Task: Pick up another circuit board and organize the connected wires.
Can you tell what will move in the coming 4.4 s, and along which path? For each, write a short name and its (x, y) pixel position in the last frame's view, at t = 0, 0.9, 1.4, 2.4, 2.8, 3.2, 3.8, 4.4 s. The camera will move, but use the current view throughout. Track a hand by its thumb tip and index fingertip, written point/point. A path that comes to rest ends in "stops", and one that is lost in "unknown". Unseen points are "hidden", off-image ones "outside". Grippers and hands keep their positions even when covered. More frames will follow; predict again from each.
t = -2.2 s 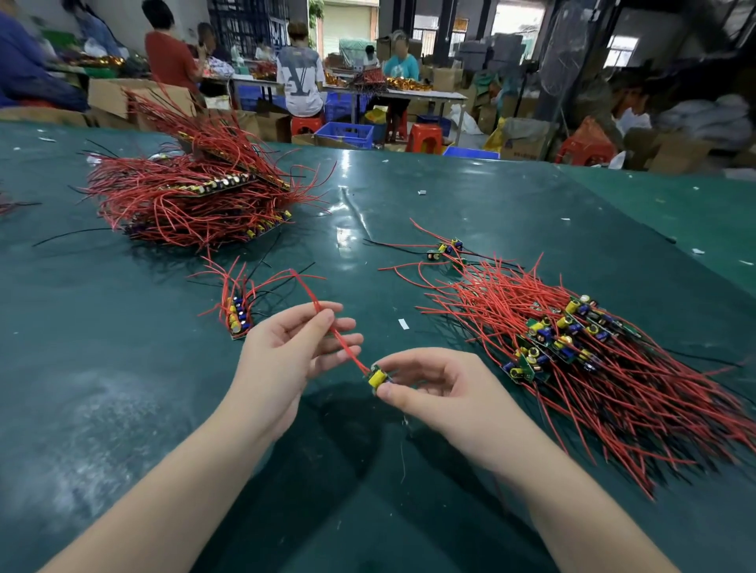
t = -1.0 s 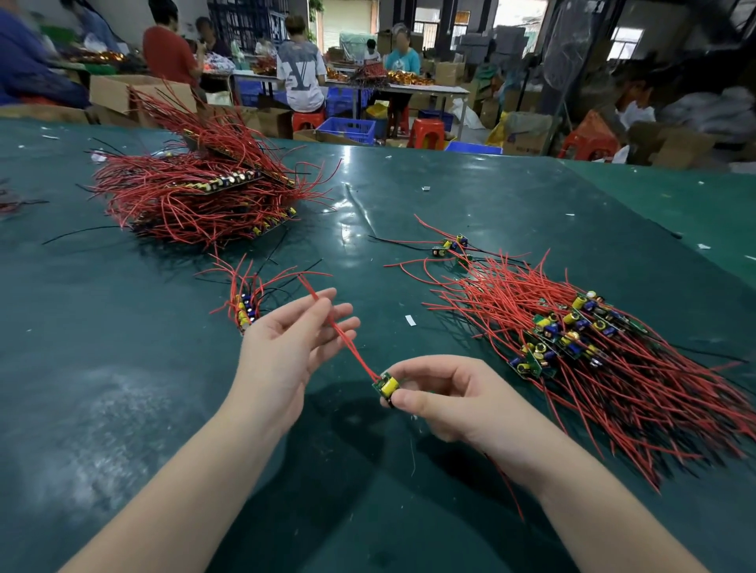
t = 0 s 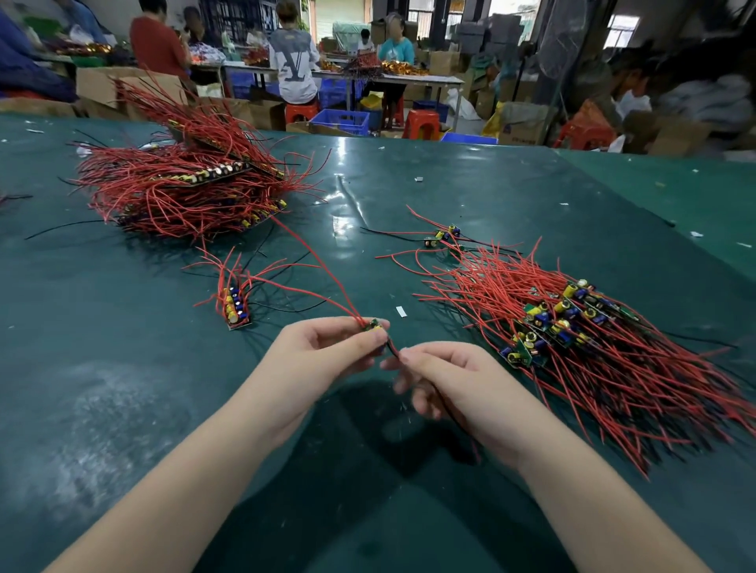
small circuit board with red and black wires: (373, 327) (381, 334) (394, 330) (386, 340) (387, 338) (378, 332) (370, 327) (345, 313)
left hand: (382, 337)/(394, 331) (373, 324)/(382, 324) (382, 325)/(398, 327) (379, 328)/(385, 329) (377, 329)/(386, 329) (371, 323)/(383, 326) (363, 318)/(370, 323) (337, 303)/(344, 314)
right hand: (399, 355)/(382, 371) (400, 343)/(391, 358) (415, 326)/(403, 339) (413, 343)/(409, 349) (414, 340)/(419, 357) (425, 340)/(429, 361) (427, 342)/(451, 371) (444, 322)/(458, 362)

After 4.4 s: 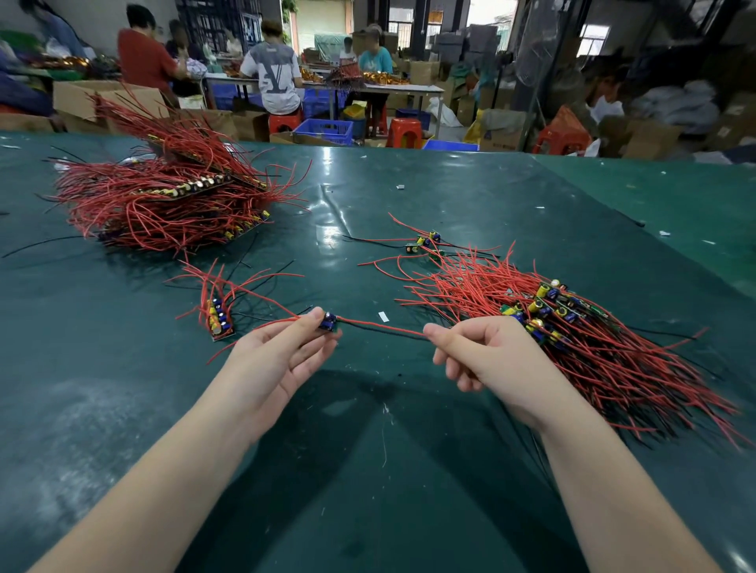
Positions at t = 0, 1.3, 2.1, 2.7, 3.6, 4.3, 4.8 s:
small circuit board with red and black wires: (326, 320) (321, 315) (316, 298) (382, 337) (400, 340) (386, 346) (371, 351)
left hand: (318, 311)/(325, 321) (313, 305)/(320, 316) (305, 291)/(313, 296) (332, 309)/(364, 319) (344, 322)/(366, 321) (363, 344)/(374, 338) (352, 335)/(363, 332)
right hand: (422, 326)/(437, 364) (445, 302)/(456, 351) (481, 310)/(400, 274) (434, 298)/(389, 333) (418, 309)/(400, 320) (386, 343)/(376, 335) (372, 358)/(365, 340)

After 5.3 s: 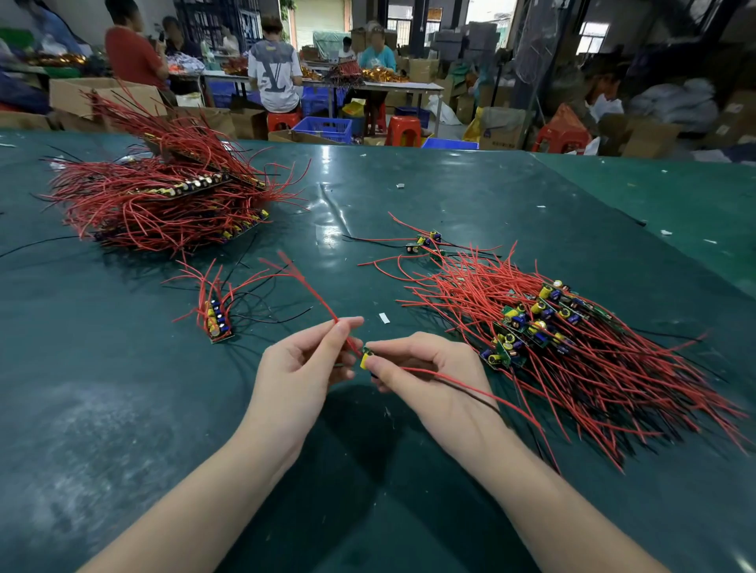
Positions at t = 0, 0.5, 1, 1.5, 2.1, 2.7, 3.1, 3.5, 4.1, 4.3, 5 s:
small circuit board with red and black wires: (366, 359) (372, 358) (370, 357) (377, 362) (384, 354) (395, 348) (384, 360) (382, 358) (376, 338) (368, 330) (512, 263)
left hand: (342, 325)/(366, 324) (344, 331)/(354, 331) (340, 322)/(352, 330) (330, 321)/(344, 311) (298, 301)/(312, 299) (291, 309)/(306, 316) (297, 310)/(309, 320) (311, 311)/(321, 319) (270, 294)/(290, 299) (261, 295)/(278, 296) (329, 324)/(362, 329)
right hand: (369, 364)/(361, 349) (372, 363)/(367, 349) (375, 359)/(369, 348) (379, 363)/(373, 354) (389, 356)/(380, 348) (403, 349)/(386, 339) (385, 356)/(376, 350) (386, 355)/(377, 350) (427, 324)/(437, 386) (440, 305)/(435, 391) (612, 267)/(580, 317)

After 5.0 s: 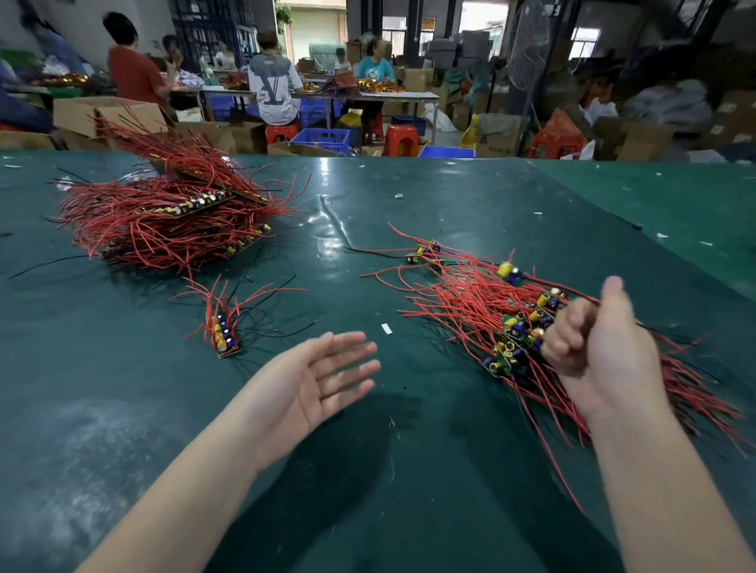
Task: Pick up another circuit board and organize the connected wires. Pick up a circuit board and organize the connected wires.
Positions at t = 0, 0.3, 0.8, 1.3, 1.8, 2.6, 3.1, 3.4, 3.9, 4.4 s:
small circuit board with red and black wires: (510, 273) (535, 295) hidden hidden hidden hidden hidden hidden hidden hidden
short strip of wired circuit boards: (223, 332) (223, 332) (223, 332) (209, 311) (307, 358) (328, 350) (350, 347) (353, 346) (355, 357) (353, 368)
small circuit board with red and black wires: hidden hidden hidden hidden hidden hidden (371, 367) (381, 359) (387, 367) (387, 373)
left hand: (335, 336)/(367, 340) (326, 339)/(355, 345) (236, 347)/(255, 318) (229, 349)/(249, 341) (286, 322)/(313, 320) (317, 342)/(301, 314) (353, 349)/(312, 294) (364, 357)/(311, 284) (379, 374)/(338, 302) (374, 380)/(350, 324)
right hand: (607, 274)/(578, 325) (622, 291)/(606, 316) (515, 294)/(522, 318) (444, 325)/(448, 345) (434, 333)/(436, 352) (378, 393)/(367, 424) (380, 384)/(380, 363) (383, 380)/(382, 354) (381, 384)/(383, 375) (383, 385)/(384, 375)

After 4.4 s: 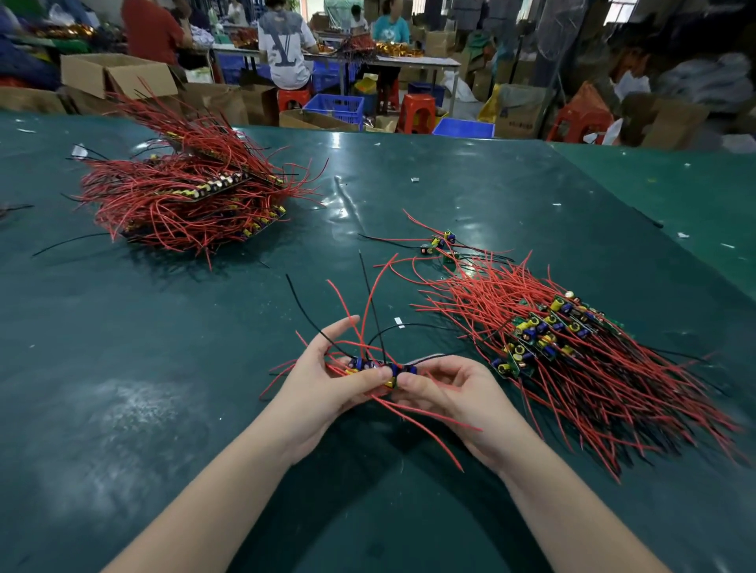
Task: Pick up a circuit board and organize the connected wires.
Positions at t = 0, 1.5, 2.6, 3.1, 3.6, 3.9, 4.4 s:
short strip of wired circuit boards: (372, 370) (233, 328) (247, 337) stops
small circuit board with red and black wires: (403, 373) (436, 343) (404, 373) (397, 366) (392, 357) stops
left hand: (392, 381)/(368, 321) (252, 323)/(175, 255) (396, 369)/(400, 360) (380, 361)/(383, 362) (381, 352)/(383, 350) (389, 364)/(394, 347) (397, 363)/(399, 340)
right hand: (400, 386)/(399, 374) (434, 348)/(428, 332) (403, 368)/(396, 359) (392, 382)/(403, 352) (402, 365)/(404, 355) (404, 368)/(402, 362) (419, 359)/(424, 351)

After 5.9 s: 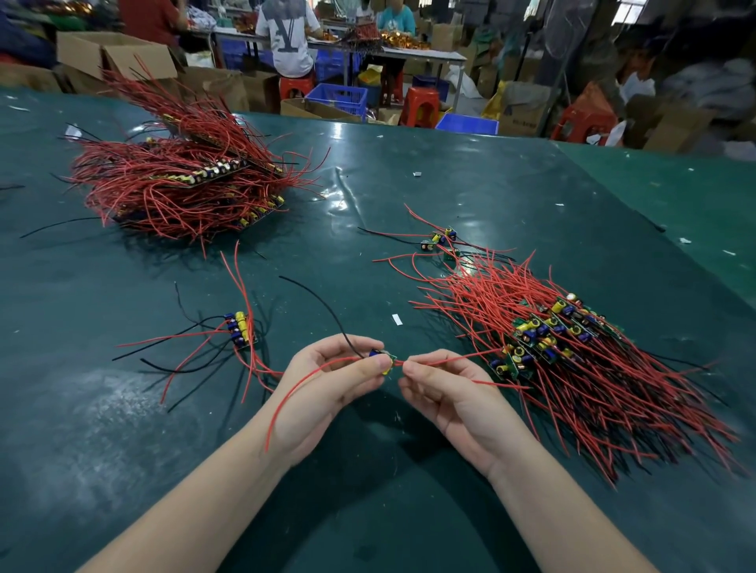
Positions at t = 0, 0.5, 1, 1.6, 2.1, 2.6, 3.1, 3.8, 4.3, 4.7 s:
small circuit board with red and black wires: (382, 362) (379, 357) (384, 365) (373, 346) (367, 344) (366, 338) (382, 348) (382, 355) (376, 348) (372, 345)
left hand: (387, 363)/(387, 347) (382, 356)/(382, 342) (389, 366)/(386, 356) (372, 343)/(374, 332) (364, 342)/(368, 335) (357, 338)/(363, 327) (388, 357)/(384, 339) (394, 365)/(388, 345) (381, 355)/(381, 338) (372, 347)/(373, 335)
right hand: (405, 374)/(412, 364) (411, 369)/(417, 364) (411, 371)/(414, 369) (436, 355)/(432, 344) (432, 359)/(433, 353) (459, 334)/(452, 315) (411, 355)/(401, 357) (404, 366)/(411, 373) (414, 354)/(396, 353) (436, 351)/(444, 337)

